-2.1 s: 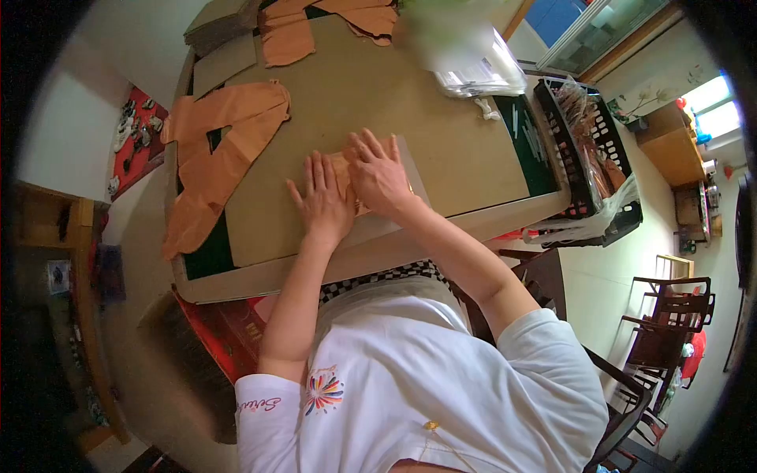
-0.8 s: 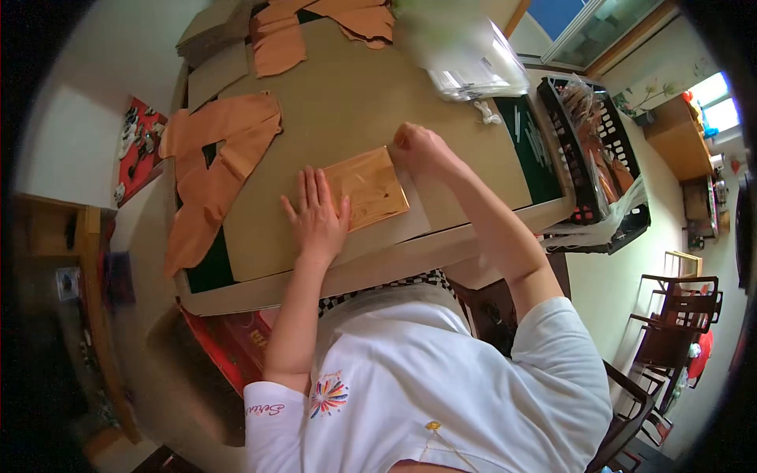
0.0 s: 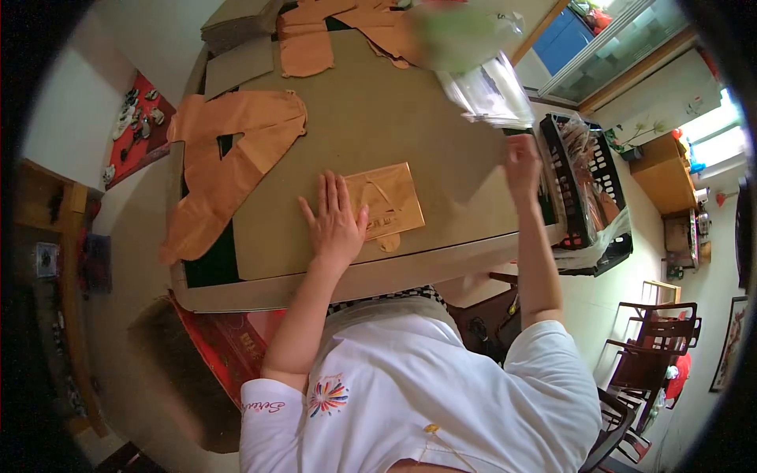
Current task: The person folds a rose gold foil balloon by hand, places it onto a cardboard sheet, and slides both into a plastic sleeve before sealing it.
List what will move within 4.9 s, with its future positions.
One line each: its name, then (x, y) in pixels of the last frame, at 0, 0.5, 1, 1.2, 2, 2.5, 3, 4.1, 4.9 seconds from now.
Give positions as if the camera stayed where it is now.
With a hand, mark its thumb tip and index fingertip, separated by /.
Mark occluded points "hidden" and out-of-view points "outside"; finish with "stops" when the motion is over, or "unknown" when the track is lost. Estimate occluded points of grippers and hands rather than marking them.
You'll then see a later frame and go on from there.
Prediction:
thin grey cardboard sheet: (473, 177) (370, 201) stops
left hand: (362, 207)/(337, 177) (360, 209)/(335, 177) (357, 208)/(333, 177) (359, 199)/(337, 170) (353, 201)/(332, 170) (330, 199)/(311, 172) (381, 211)/(372, 176) (381, 215)/(380, 182) (376, 211)/(372, 175)
right hand: (508, 144)/(509, 138) (408, 154)/(406, 149) (374, 195)/(373, 169) (374, 196)/(373, 168) (386, 193)/(392, 163) (385, 192)/(392, 162) (385, 193)/(391, 162) (422, 244)/(400, 229) (426, 262)/(402, 253)

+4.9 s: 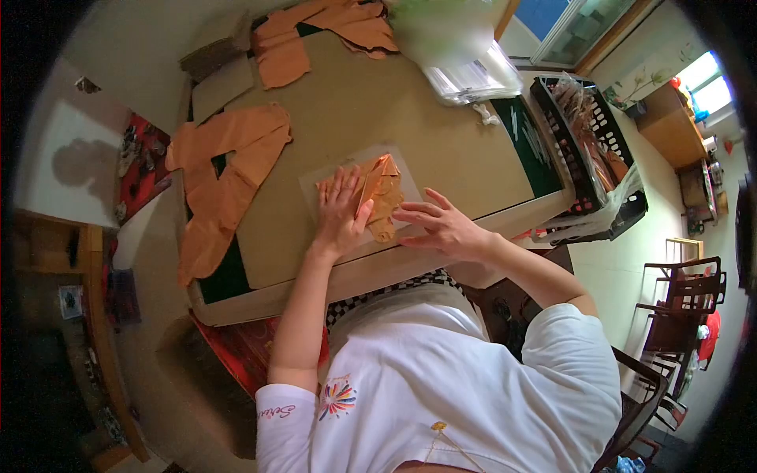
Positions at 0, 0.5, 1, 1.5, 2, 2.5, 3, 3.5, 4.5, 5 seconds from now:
right hand: (426, 247)/(400, 242) (415, 239)/(389, 230) (409, 222)/(378, 214) (383, 212)/(371, 198) (371, 230)/(359, 204) (385, 232)/(373, 203) (409, 239)/(384, 226) (410, 226)/(390, 208) (394, 212)/(373, 199) (374, 186)/(373, 158)

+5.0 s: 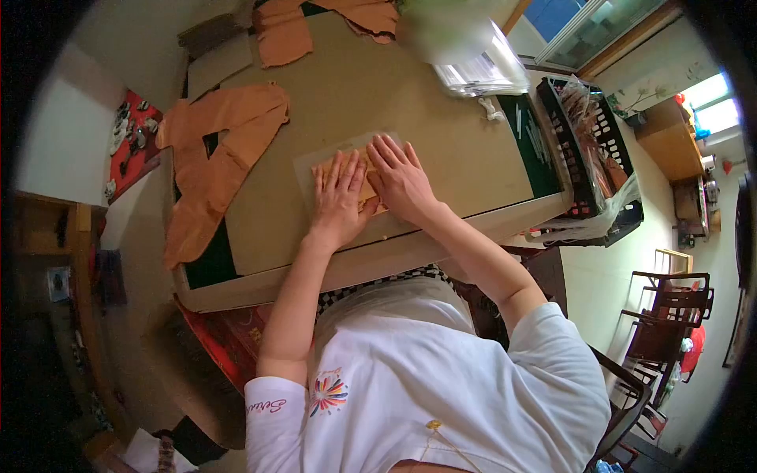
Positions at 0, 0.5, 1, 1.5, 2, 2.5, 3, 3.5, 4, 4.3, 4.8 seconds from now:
folded rose gold foil balloon: (361, 182) (365, 182) (365, 182) (365, 182) (365, 182) (365, 182) (365, 182) (364, 182) (405, 168) (450, 172) (423, 172)
thin grey cardboard sheet: (357, 183) (357, 183) (357, 183) (357, 183) (357, 183) (357, 183) (357, 183) (358, 182) (395, 166) (439, 170) (417, 170)
clear plastic sleeve with printed warning: hidden hidden (465, 63) (457, 54) (370, 81) (357, 91) (368, 73) (348, 72) (350, 72) (351, 96) (361, 99)
right hand: (373, 175)/(374, 145) (404, 167)/(408, 132) (461, 67)/(469, 63) (469, 55)/(467, 49) (394, 115)/(387, 107) (390, 114)/(381, 107) (394, 100)/(388, 89) (393, 137)/(397, 134) (435, 139)/(434, 146) (478, 153)/(477, 156) (451, 150)/(458, 131)

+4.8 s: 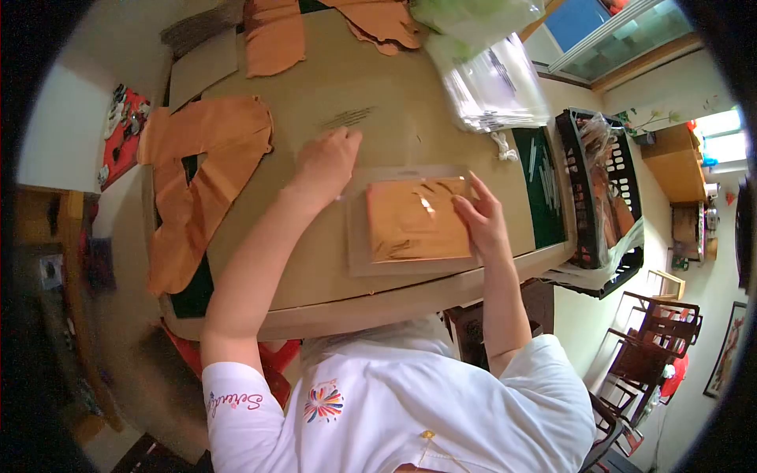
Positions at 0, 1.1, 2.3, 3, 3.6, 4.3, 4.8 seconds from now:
folded rose gold foil balloon: (420, 219) (386, 215) (349, 181) (357, 174) (349, 176) (339, 173) (350, 187)
thin grey cardboard sheet: (413, 220) (380, 218) (340, 185) (348, 183) (341, 182) (330, 179) (344, 192)
clear plastic sleeve with printed warning: (355, 130) (353, 144) (337, 145) (342, 140) (343, 141) (338, 165) (343, 184)
left hand: (348, 153)/(348, 150) (353, 189)/(353, 184) (329, 187)/(321, 165) (310, 171)/(319, 158) (337, 180)/(344, 169) (351, 197)/(363, 197) (363, 268)/(358, 245)
right hand: (454, 198)/(464, 172) (420, 206)/(439, 160) (379, 221)/(369, 201) (383, 207)/(375, 192) (380, 218)/(373, 198) (352, 222)/(346, 211) (366, 239)/(362, 228)

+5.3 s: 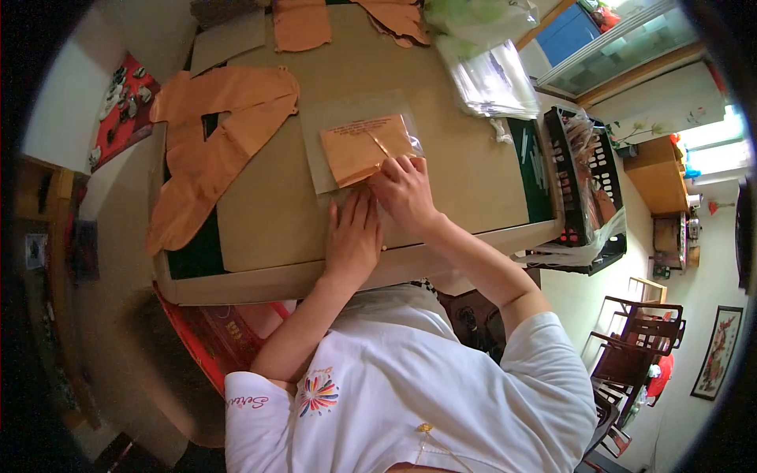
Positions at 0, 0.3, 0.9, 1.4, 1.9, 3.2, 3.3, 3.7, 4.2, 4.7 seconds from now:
folded rose gold foil balloon: (367, 149) (364, 146) (371, 151) (371, 151) (371, 151) (361, 137) stops
thin grey cardboard sheet: (361, 150) (358, 147) (366, 151) (366, 151) (366, 151) (356, 139) stops
clear plastic sleeve with printed warning: (361, 145) (359, 145) (366, 149) (366, 149) (366, 149) (355, 135) (353, 132) (352, 130) (352, 133) (351, 137)
left hand: (379, 226)/(370, 197) (378, 226)/(372, 199) (383, 251)/(382, 247) (231, 169)/(232, 167) (136, 160)/(129, 154) (362, 170)/(372, 153) (360, 169)/(370, 152) (358, 167)/(368, 151) (356, 169)/(362, 152) (369, 220)/(369, 204)
right hand: (376, 188)/(377, 181) (374, 184)/(373, 174) (414, 226)/(414, 219) (455, 196)/(453, 191) (494, 172)/(494, 167) (378, 200)/(373, 174) (375, 198)/(370, 170) (367, 193)/(362, 167) (378, 205)/(373, 174) (379, 188)/(375, 160)

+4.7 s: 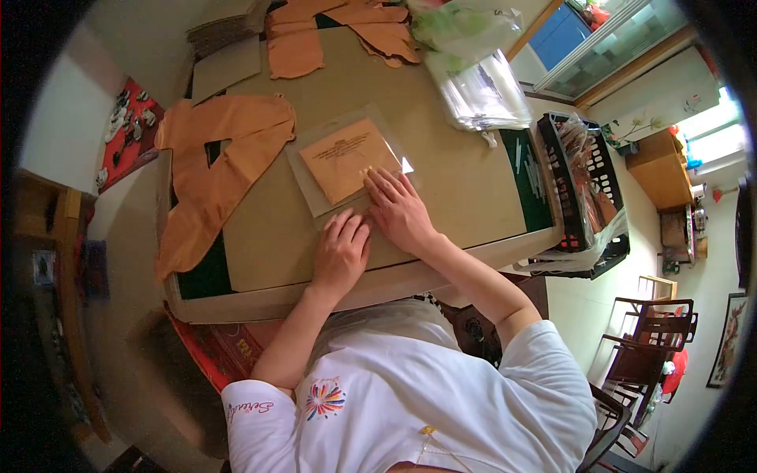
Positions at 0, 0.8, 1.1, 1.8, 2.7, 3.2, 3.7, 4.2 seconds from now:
thin white plastic straw: hidden hidden hidden (422, 203) (401, 196) (377, 196) stops
left hand: (366, 239)/(365, 224) (349, 229)/(347, 209) (349, 231)/(348, 211) (383, 211)/(384, 185) (393, 208)/(395, 188) (506, 334)/(510, 331) (537, 380)/(544, 383) (581, 403)/(566, 407)
right hand: (374, 209)/(369, 181) (369, 218)/(363, 193) (463, 172)/(462, 166) (440, 216)/(444, 212) (415, 214)/(409, 209) (429, 256)/(423, 251) (408, 290)/(403, 286) (393, 293)/(388, 289)

